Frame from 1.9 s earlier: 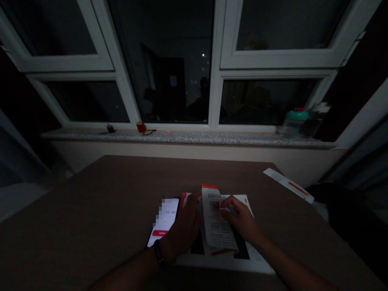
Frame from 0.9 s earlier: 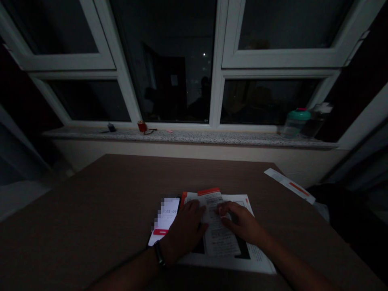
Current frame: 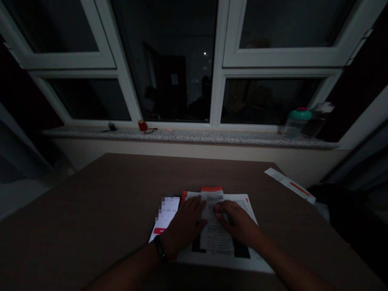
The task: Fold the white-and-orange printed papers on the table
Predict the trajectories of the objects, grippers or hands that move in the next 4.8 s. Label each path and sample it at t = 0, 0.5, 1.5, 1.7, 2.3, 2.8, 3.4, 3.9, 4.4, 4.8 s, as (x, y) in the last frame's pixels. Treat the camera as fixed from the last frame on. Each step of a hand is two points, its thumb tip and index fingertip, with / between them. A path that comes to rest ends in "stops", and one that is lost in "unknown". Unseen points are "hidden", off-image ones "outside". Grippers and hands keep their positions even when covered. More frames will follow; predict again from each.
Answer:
small pink tool: (218, 210) (217, 209) (217, 210) (221, 209) (232, 207) (233, 207) (232, 208) (228, 212) (225, 213) (225, 211)
left hand: (204, 221)/(207, 203) (201, 220)/(207, 205) (204, 224)/(207, 206) (204, 225)/(208, 206) (204, 225)/(207, 206) (204, 226)/(207, 206) (206, 231)/(207, 206) (205, 230)/(207, 207) (205, 227)/(208, 207) (204, 227)/(208, 207)
right hand: (221, 217)/(217, 213) (220, 217)/(216, 214) (220, 217)/(216, 213) (227, 205)/(231, 212) (227, 211)/(232, 213) (227, 211)/(233, 211) (227, 211)/(232, 211) (226, 212)/(223, 210) (225, 216)/(217, 209) (223, 219)/(218, 207)

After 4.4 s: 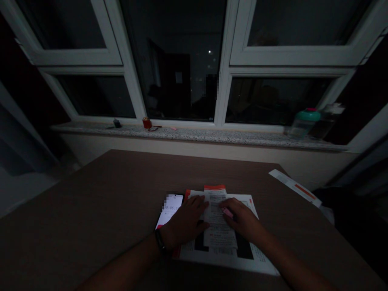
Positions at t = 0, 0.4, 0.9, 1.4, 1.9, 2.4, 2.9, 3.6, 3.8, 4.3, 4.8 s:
folded white-and-orange printed paper: (218, 217) (220, 216) (220, 216) (220, 216) (219, 215) (218, 215) (218, 214) (218, 214) (218, 214) (218, 214) (212, 211)
small pink tool: (228, 213) (228, 210) (221, 203) hidden hidden hidden (235, 202) (236, 208) (236, 209) (235, 208) (229, 209)
left hand: (207, 226)/(210, 205) (206, 225)/(211, 206) (206, 223)/(207, 214) (205, 220)/(207, 219) (204, 217)/(206, 217) (208, 226)/(215, 212) (209, 228)/(214, 213) (208, 228)/(214, 212) (208, 227)/(214, 212) (208, 228)/(214, 212) (209, 225)/(208, 210)
right hand: (228, 216)/(220, 208) (225, 219)/(221, 206) (223, 221)/(215, 207) (223, 222)/(215, 208) (223, 222)/(215, 209) (222, 222)/(214, 209) (237, 205)/(232, 205) (233, 215)/(234, 210) (234, 221)/(234, 212) (233, 213)/(233, 209) (227, 217)/(228, 211)

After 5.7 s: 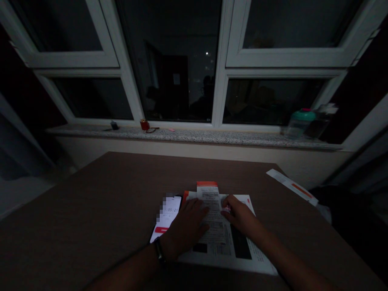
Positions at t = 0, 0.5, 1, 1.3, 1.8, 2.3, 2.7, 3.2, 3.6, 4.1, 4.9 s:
small pink tool: (227, 209) (226, 208) (223, 205) (223, 206) (223, 209) (225, 210) (224, 217) (224, 219) (224, 214) (223, 218) (222, 218)
right hand: (225, 212)/(225, 209) (228, 212)/(223, 210) (223, 210)/(220, 200) (223, 212)/(219, 203) (224, 212)/(226, 212) (226, 213)/(228, 213) (225, 221)/(228, 220) stops

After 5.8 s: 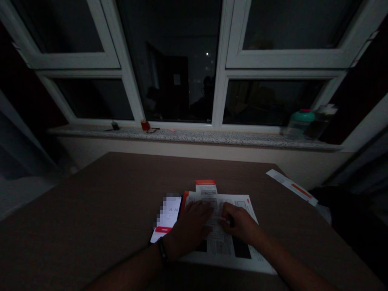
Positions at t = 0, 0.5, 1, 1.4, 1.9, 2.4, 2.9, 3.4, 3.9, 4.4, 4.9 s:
folded white-and-orange printed paper: (208, 211) (207, 211) (208, 211) (207, 210) (208, 211) (208, 210) (207, 210) (207, 211) (205, 222) (204, 225) (204, 225)
small pink tool: (222, 219) (223, 212) hidden hidden hidden hidden hidden (225, 210) (224, 212) hidden hidden
left hand: (208, 229)/(215, 211) (209, 228)/(215, 211) (209, 228)/(216, 211) (209, 229)/(214, 211) (208, 229)/(215, 211) (208, 228)/(215, 211) (211, 233)/(215, 211) (211, 232)/(215, 212) (212, 232)/(216, 223) stops
right hand: (224, 222)/(226, 220) (224, 214)/(225, 215) (224, 221)/(226, 222) (226, 227)/(226, 227) (225, 220)/(226, 222) (228, 230)/(228, 232) (225, 224)/(226, 226) (226, 213)/(228, 214) (225, 214)/(227, 216) (224, 223)/(223, 225) (224, 217)/(224, 219)

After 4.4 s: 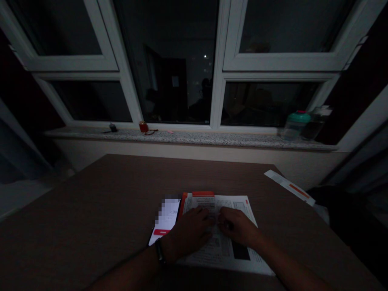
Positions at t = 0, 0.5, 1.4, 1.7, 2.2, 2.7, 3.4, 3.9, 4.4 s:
folded white-and-orange printed paper: (203, 227) (203, 227) (203, 228) (204, 237) stops
small pink tool: hidden hidden (223, 209) (221, 219) (221, 214) (221, 210) hidden hidden hidden
left hand: (210, 235)/(215, 227) (210, 235)/(215, 227) (211, 236)/(219, 224) (213, 242)/(219, 232) (212, 238)/(217, 235) (212, 239)/(216, 236) (213, 237)/(215, 236) (212, 236)/(216, 232) (212, 235)/(217, 228)
right hand: (223, 225)/(222, 226) (223, 219)/(223, 220) (223, 212)/(226, 214) (224, 222)/(224, 222) (225, 227)/(224, 226) (224, 212)/(226, 213) (224, 223)/(223, 226) (224, 215)/(225, 217) (225, 224)/(224, 225)

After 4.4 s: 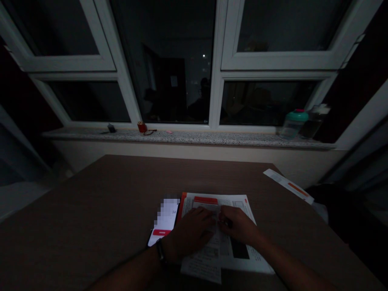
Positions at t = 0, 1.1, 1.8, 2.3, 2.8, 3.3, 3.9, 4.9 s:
folded white-and-orange printed paper: (203, 238) (201, 245) (199, 248) (198, 248) (205, 249) (202, 247) (207, 245) (222, 233)
left hand: (211, 235)/(216, 227) (212, 235)/(220, 227) (212, 238)/(216, 235) (211, 237)/(218, 233) (213, 238)/(218, 233) (212, 236)/(223, 225) (216, 254)/(223, 225) (209, 235)/(206, 204)
right hand: (225, 224)/(223, 224) (224, 210)/(226, 212) (225, 211)/(225, 214) (223, 221)/(223, 223) (224, 211)/(224, 216) (225, 217)/(224, 221) (226, 207)/(227, 211) (226, 210)/(225, 210)

